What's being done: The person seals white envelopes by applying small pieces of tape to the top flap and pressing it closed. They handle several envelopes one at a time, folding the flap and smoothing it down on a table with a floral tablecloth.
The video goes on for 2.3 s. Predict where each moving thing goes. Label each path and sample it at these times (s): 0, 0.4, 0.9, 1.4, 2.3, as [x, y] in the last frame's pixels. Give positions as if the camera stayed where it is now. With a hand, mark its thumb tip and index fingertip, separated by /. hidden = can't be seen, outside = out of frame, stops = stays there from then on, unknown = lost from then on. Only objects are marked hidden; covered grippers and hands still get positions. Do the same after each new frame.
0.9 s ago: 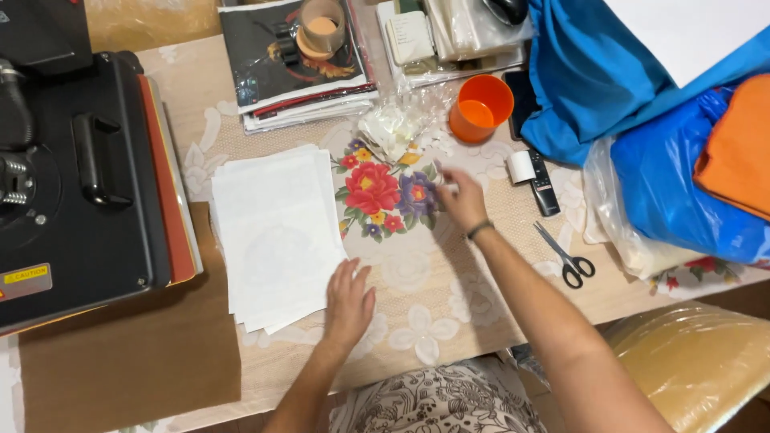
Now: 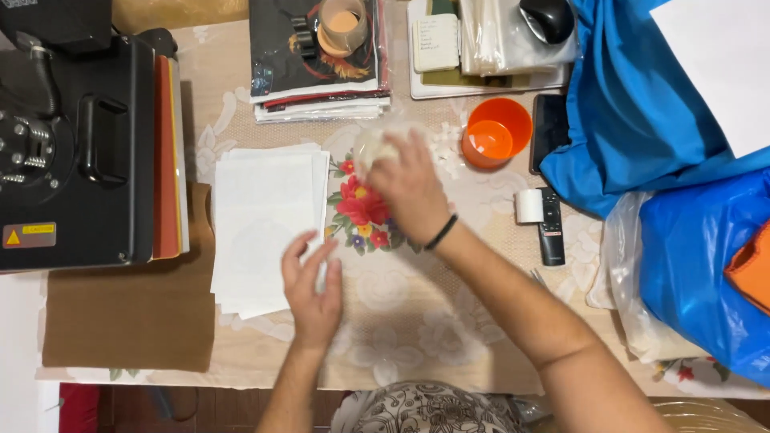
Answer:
clear plastic bag of white pieces: [379, 149] [374, 239] stops
orange plastic cup: [496, 132] [496, 132] [498, 133] [464, 215] [461, 218]
white tape roll: [528, 206] [528, 206] [528, 206] [528, 206] [457, 213]
left hand: [338, 260]/[337, 244] [351, 263]/[359, 252] [341, 290]/[351, 256] [335, 281]/[343, 245] [339, 266]/[356, 233]
right hand: [369, 182]/[375, 178] [374, 281]/[376, 279] [496, 169]/[491, 162] [472, 256]/[465, 244] [461, 233]/[470, 214]

